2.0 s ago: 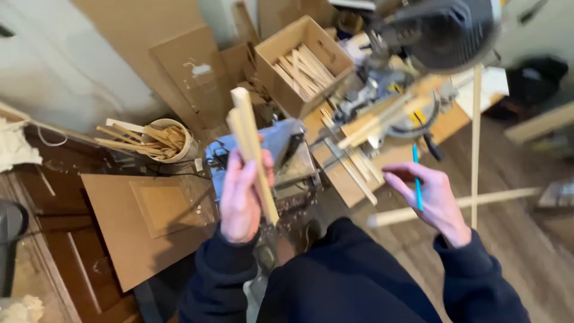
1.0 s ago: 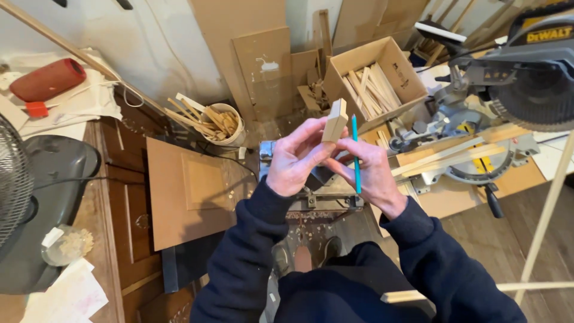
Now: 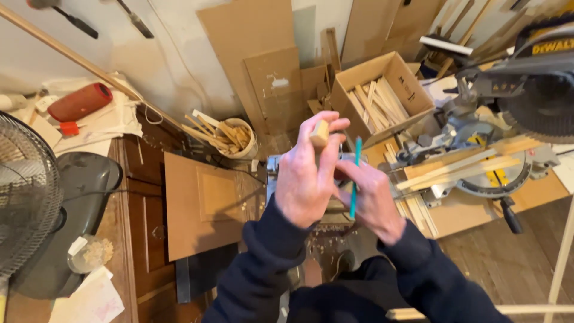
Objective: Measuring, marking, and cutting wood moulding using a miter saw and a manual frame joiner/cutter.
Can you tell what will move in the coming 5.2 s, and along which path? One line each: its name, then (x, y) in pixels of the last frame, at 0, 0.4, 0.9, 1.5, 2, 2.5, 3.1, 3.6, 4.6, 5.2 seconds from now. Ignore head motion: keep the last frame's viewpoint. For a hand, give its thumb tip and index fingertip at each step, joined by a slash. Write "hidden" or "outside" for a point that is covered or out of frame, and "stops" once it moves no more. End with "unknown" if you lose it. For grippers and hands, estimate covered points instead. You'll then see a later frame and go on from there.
teal pencil: (355, 178) (389, 201) (429, 202) (435, 263) (473, 286) (514, 322) outside outside (455, 250) (494, 299)
short mitered wood moulding piece: (318, 136) (343, 159) (390, 161) (396, 238) (432, 254) (468, 276) (490, 320) (483, 300) (425, 223) (410, 220)
short mitered wood moulding piece: (324, 131) (349, 157) (394, 157) (417, 241) (454, 262) (499, 287) outside outside (436, 226) (470, 268)
short mitered wood moulding piece: (405, 212) (405, 212) (405, 212) (405, 212) (405, 212) (405, 212) (405, 208) (411, 200) (416, 207) (416, 207)
left hand: (335, 139)/(329, 113) (351, 138)/(355, 146) (385, 160)/(387, 140) (388, 253)/(380, 219) (327, 230)/(334, 233) (405, 238)/(392, 229) (405, 219)/(391, 217) (411, 210)/(401, 205) (392, 228)/(389, 215) outside/(421, 307)
right hand: (327, 188)/(334, 165) (354, 202)/(363, 183) (390, 210)/(391, 201) (405, 270)/(404, 258) (439, 286)/(442, 277) (479, 311)/(483, 303) outside outside (433, 249)/(438, 245) (483, 289)/(473, 295)

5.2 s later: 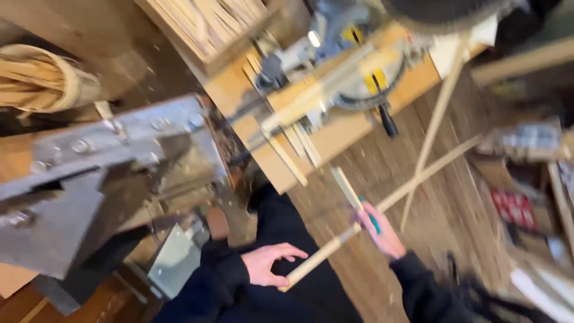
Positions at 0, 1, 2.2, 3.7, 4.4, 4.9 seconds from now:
teal pencil: (370, 218) (367, 271) outside outside outside outside
short mitered wood moulding piece: (350, 193) (334, 264) outside outside outside outside
long wood moulding strip: (390, 201) (389, 214) (338, 239) (376, 264) (379, 287) (221, 288)
left hand: (287, 284)/(304, 256) (305, 297)/(319, 290) outside outside outside outside
right hand: (360, 212)/(354, 218) (348, 276)/(349, 263) outside outside outside outside

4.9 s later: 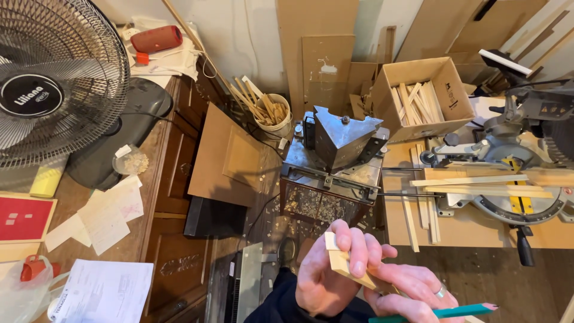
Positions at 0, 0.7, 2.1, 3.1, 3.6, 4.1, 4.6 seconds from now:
teal pencil: (435, 314) (478, 315) (474, 314) (434, 286) (410, 268) (441, 290) (455, 283)
short mitered wood moulding piece: (353, 272) (354, 276) (350, 276) (346, 274) (342, 264) (342, 262) (354, 251)
long wood moulding strip: (332, 241) (334, 247) (333, 247) (336, 249) (337, 244) outside (531, 306)
left hand: (322, 240)/(344, 249) (324, 286)/(349, 260) (322, 254)/(347, 261) (355, 289)/(359, 251) (356, 282)/(355, 238) (354, 274)/(361, 239) (333, 240)/(335, 209)
right hand: (361, 298)/(379, 294) (366, 305)/(378, 302) (380, 319)/(375, 300) (382, 310)/(375, 298) (369, 297)/(359, 274) (365, 301)/(376, 284) (412, 299)/(416, 271)

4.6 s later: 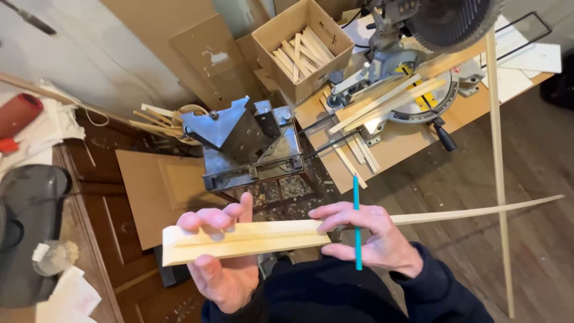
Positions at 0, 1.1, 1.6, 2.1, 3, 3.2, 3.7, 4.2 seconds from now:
teal pencil: (357, 222) (353, 220) (353, 222) (355, 217) (361, 249) (364, 249) (338, 251) (392, 202)
short mitered wood moulding piece: (246, 249) (238, 244) (240, 242) (233, 240) (227, 245) (227, 246) (225, 244) (314, 161)
long wood moulding strip: (399, 220) (398, 218) (397, 220) (399, 213) (389, 216) (390, 216) (394, 216) (362, 217)
left hand: (204, 258)/(203, 222) (187, 253)/(184, 216) (191, 249)/(187, 211) (303, 232)/(287, 204) (301, 236)/(285, 208) (302, 239)/(286, 209) (290, 236)/(277, 214) (272, 231)/(274, 222)
right hand: (328, 256)/(322, 229) (321, 249)/(317, 220) (319, 243)/(316, 225) (325, 241)/(321, 217) (345, 247)/(342, 235) (349, 245)/(345, 234) (316, 251)/(318, 233) (369, 191)/(371, 182)

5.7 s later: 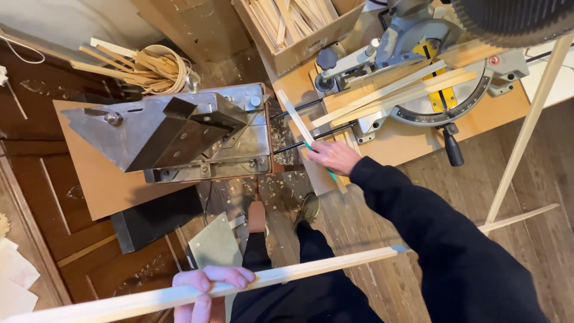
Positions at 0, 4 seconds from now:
teal pencil: (321, 161) outside
long wood moulding strip: (531, 121) outside
right hand: (320, 161)/(318, 155) outside

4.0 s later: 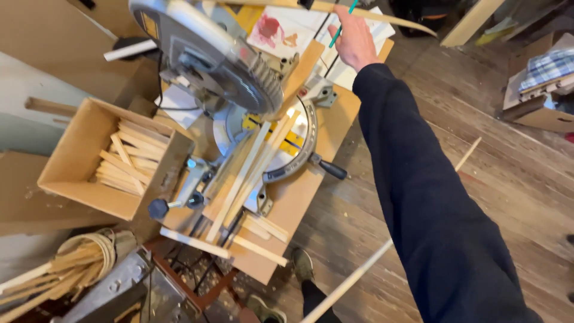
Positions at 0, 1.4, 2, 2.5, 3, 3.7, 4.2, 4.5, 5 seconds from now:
teal pencil: (343, 24) (288, 265) (267, 231) (263, 229) hidden hidden hidden (206, 315) (203, 320)
long wood moulding strip: hidden outside (200, 284) (207, 273) (210, 261) (191, 283) (192, 291) (182, 299) (188, 297)
right hand: (330, 27)/(336, 9) (284, 275)/(286, 267) (263, 244)/(265, 233) (258, 241)/(258, 229) (251, 278)/(243, 266) (217, 293)/(213, 279) (220, 298)/(213, 287) (203, 308)/(196, 300) (199, 314)/(194, 305)

